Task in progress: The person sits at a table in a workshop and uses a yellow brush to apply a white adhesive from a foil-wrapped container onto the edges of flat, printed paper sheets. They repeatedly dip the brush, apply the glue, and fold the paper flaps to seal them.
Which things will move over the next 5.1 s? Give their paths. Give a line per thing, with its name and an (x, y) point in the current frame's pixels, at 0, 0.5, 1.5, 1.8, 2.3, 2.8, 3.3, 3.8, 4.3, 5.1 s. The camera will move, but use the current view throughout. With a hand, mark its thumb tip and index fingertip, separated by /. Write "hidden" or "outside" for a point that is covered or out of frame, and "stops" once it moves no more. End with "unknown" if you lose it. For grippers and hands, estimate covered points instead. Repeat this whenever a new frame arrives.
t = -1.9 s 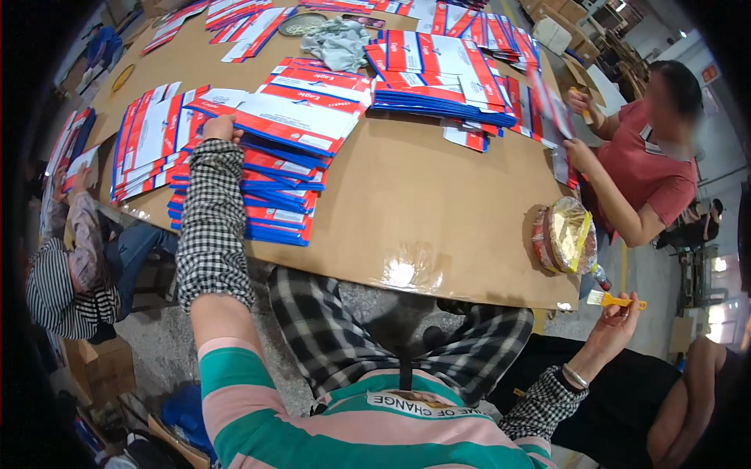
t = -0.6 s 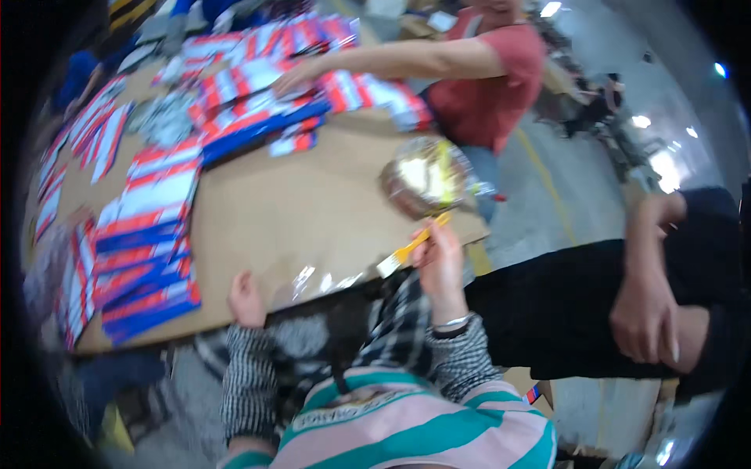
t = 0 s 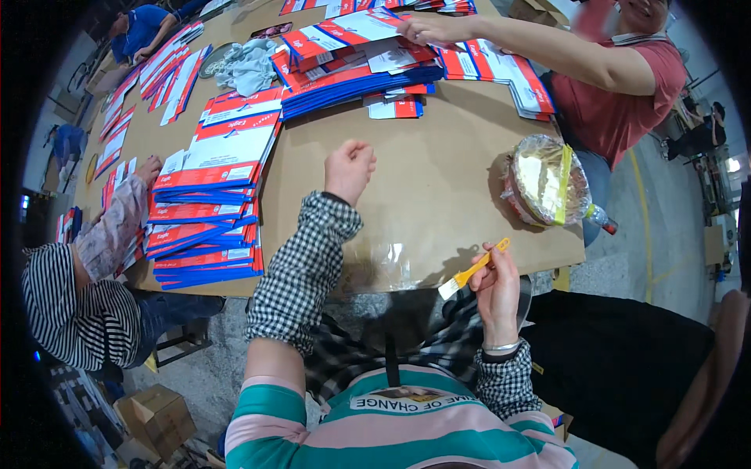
yellow glue brush: (472, 271) (460, 256) (469, 272) (482, 290) (489, 318) (485, 303) (472, 299) (474, 300) (480, 300) (507, 298)
flat red, white and blue Eagle carton: (346, 61) (362, 41) (389, 26) (389, 133) (417, 257) (422, 223) (426, 219) (435, 227) (433, 228) (435, 241)
small bunch of flat Eagle cartons: (346, 67) (357, 46) (356, 8) (342, 123) (378, 232) (407, 188) (418, 183) (427, 192) (419, 198) (425, 215)
left hand: (370, 148)/(372, 148) (381, 59)/(352, 65) (361, 68)/(356, 48) (326, 225)/(325, 196) (333, 291)/(345, 268) (313, 235)/(307, 225) (300, 236)/(295, 227) (325, 245)/(312, 229) (323, 252)/(315, 236) (370, 289)/(354, 234)
right hand: (501, 249)/(488, 245) (484, 233)/(472, 232) (493, 249)/(481, 246) (512, 265)/(496, 258) (526, 294)/(507, 284) (517, 284)/(501, 276) (501, 277)/(483, 269) (505, 280)/(487, 271) (516, 276)/(499, 266) (542, 278)/(524, 268)

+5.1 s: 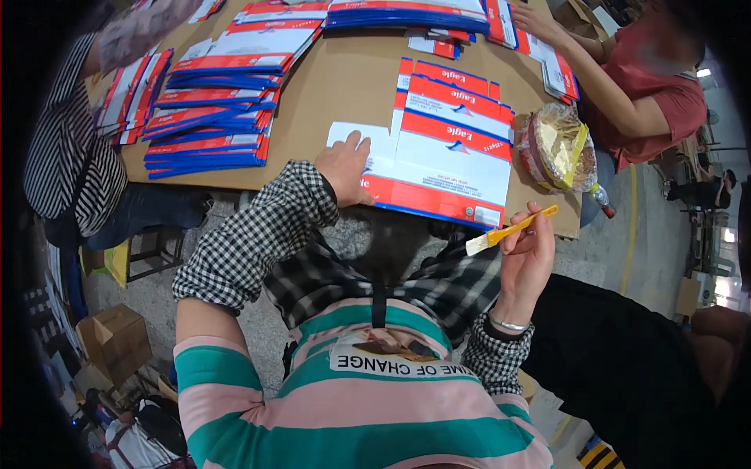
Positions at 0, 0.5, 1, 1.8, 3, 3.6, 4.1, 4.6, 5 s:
yellow glue brush: (509, 231) (512, 233) (511, 230) (597, 161) (578, 141) (580, 138) (567, 138) (573, 143) (591, 136)
flat red, white and blue Eagle carton: (449, 158) (452, 161) (445, 151) (444, 144) stops
small bunch of flat Eagle cartons: (440, 141) (443, 151) (449, 168) stops
left hand: (367, 202)/(364, 144) (367, 186)/(360, 141) (367, 146)/(361, 132) stops
right hand: (547, 218)/(531, 205) (549, 221)/(533, 208) (548, 216)/(532, 203) (612, 158)/(606, 157) (590, 135)/(585, 139) (587, 132)/(586, 130) (575, 132)/(574, 131) (582, 140)/(578, 138) (605, 135)/(600, 129)

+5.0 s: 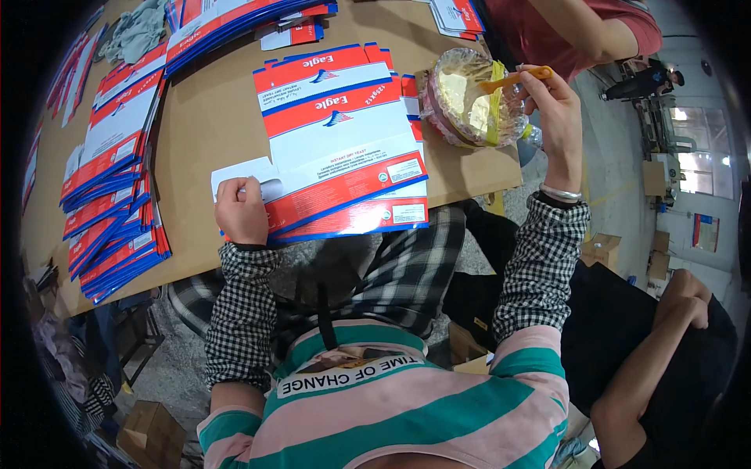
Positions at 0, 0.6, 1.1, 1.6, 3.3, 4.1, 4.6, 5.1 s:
yellow glue brush: (509, 80) (548, 50) (343, 143) (332, 148) (311, 147) (305, 145) (309, 146) (332, 134)
right hand: (527, 75)/(520, 67) (570, 50)/(563, 40) (374, 118)/(362, 119) (361, 131)/(352, 128) (325, 132)/(318, 130) (316, 134)/(311, 132) (323, 129)/(316, 129) (342, 117)/(336, 113)

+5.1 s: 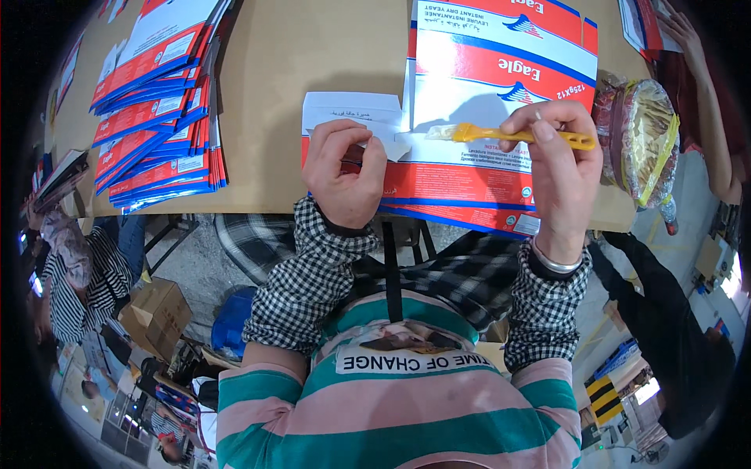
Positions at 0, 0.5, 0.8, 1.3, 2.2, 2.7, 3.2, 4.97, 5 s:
yellow glue brush: (512, 136) (473, 140) (474, 138) (475, 137) (475, 133) (472, 134) (470, 133) (605, 309) (606, 310)
left hand: (374, 141)/(368, 136) (374, 142)/(367, 135) (374, 141)/(367, 134) (374, 141)/(367, 134) (374, 142)/(367, 135) (376, 140)/(369, 135) (376, 139)/(369, 134) (361, 194)/(361, 154) (359, 193)/(360, 154)
right hand: (535, 123)/(529, 111) (491, 139)/(482, 129) (495, 136)/(483, 126) (497, 134)/(486, 127) (491, 133)/(481, 125) (487, 139)/(478, 129) (487, 136)/(479, 126) (623, 329)/(627, 317) (624, 330)/(628, 318)

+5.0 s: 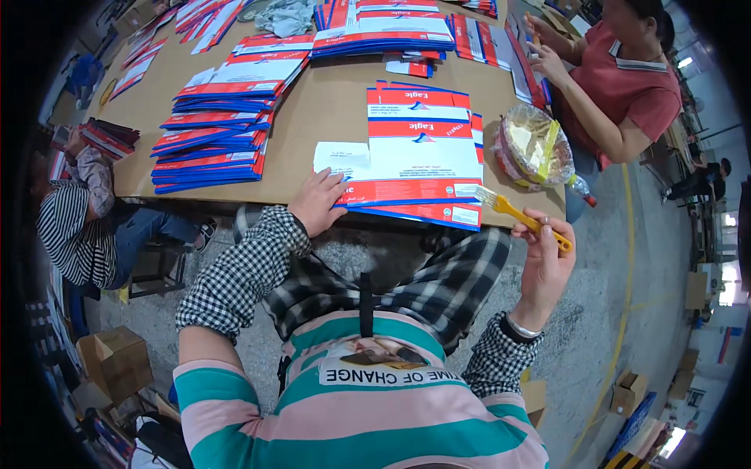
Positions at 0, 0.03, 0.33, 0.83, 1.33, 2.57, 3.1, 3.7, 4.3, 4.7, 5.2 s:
yellow glue brush: (522, 217) (523, 217) (533, 220) (535, 214) (563, 204) (602, 130) (583, 130) (587, 123) (587, 136) (579, 135) (610, 156)
flat red, white and blue Eagle carton: (420, 155) (421, 154) (425, 156) (423, 142) (426, 125) (460, 113) (422, 127) (414, 122) (429, 120) (430, 128) (404, 162)
left hand: (344, 212)/(348, 183) (343, 212)/(347, 183) (334, 205)/(347, 180) (340, 186)/(345, 170) (331, 157)/(338, 142) (321, 140)/(329, 137) (320, 135)/(312, 129) (328, 123)/(323, 125) (327, 125)/(328, 131) (333, 148)/(328, 142) (318, 188)/(329, 177)
right hand: (551, 228)/(546, 217) (551, 229)/(548, 217) (558, 231)/(555, 219) (559, 227)/(556, 216) (585, 231)/(584, 216) (567, 120)/(582, 104) (552, 130)/(565, 103) (548, 136)/(556, 107) (558, 136)/(564, 112) (552, 139)/(559, 119) (587, 156)/(582, 149)

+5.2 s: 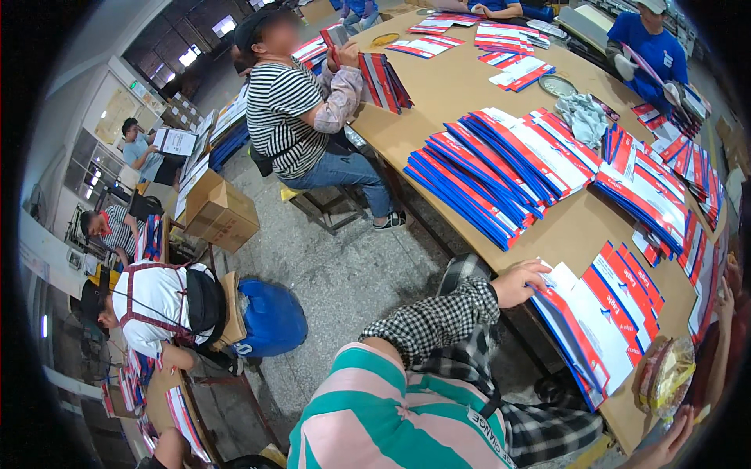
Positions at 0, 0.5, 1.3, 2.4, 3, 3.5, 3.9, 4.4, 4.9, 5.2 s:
yellow glue brush: hidden (691, 409) (683, 421) (696, 398) (698, 388) (699, 394) (702, 387) (702, 386) (701, 395) (698, 396)
flat red, white and blue Eagle carton: (596, 326) (591, 324) (591, 325) (540, 142) (542, 145) (545, 147) (547, 147) (549, 151) (548, 156) (552, 160)
left hand: (530, 291)/(544, 290) (523, 291)/(533, 275) (560, 337)/(554, 355) (501, 135)/(500, 142) (507, 131)/(505, 136) (515, 130)/(512, 137) (514, 136)/(512, 141) (515, 139)/(514, 147) (521, 143)/(514, 152) (548, 173)/(536, 172)
right hand: (689, 412)/(690, 405) (684, 412)/(684, 402) (677, 435)/(677, 420) (684, 416)/(684, 404) (689, 408)/(688, 395) (688, 415)/(688, 401) (691, 409)/(691, 396) (690, 410)/(691, 396) (688, 418)/(690, 403) (689, 422)/(691, 407)

